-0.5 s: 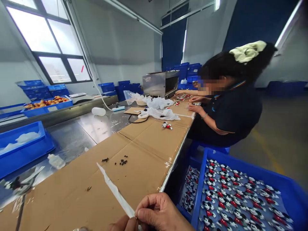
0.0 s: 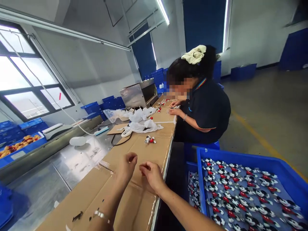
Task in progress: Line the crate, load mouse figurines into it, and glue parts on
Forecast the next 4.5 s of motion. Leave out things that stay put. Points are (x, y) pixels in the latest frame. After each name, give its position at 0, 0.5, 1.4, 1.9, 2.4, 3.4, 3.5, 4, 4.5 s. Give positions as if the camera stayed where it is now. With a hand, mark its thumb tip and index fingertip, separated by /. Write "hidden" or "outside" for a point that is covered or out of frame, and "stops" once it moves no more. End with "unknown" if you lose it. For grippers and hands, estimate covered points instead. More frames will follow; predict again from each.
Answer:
left hand: (136, 157)/(137, 157) (152, 139)/(151, 137) unknown

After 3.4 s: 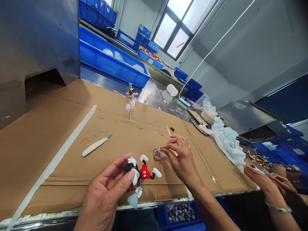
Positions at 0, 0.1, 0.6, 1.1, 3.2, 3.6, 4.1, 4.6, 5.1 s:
tiny black plastic part: (160, 150) (160, 150) (161, 150) (164, 153) (170, 170) (160, 180) (158, 178) (157, 178) (155, 178)
right hand: (165, 147)/(162, 149) (165, 147)/(162, 149) (167, 146)/(164, 150) (168, 151)/(167, 155) (174, 166)/(172, 171) (163, 174)/(159, 181) (162, 177)/(158, 184) (164, 178)/(159, 184) (160, 175)/(155, 180)

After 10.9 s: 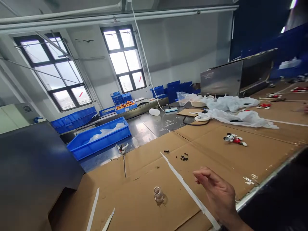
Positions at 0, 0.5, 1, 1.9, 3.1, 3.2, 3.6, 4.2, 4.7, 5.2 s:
small translucent glue bottle: (135, 142) (136, 141) (141, 148) (167, 185) (160, 182) (161, 183) (162, 184) (164, 183) (160, 185) (155, 185)
right hand: (194, 172)/(194, 176) (193, 165)/(189, 163) (194, 164)/(190, 162) (197, 167)/(194, 167) stops

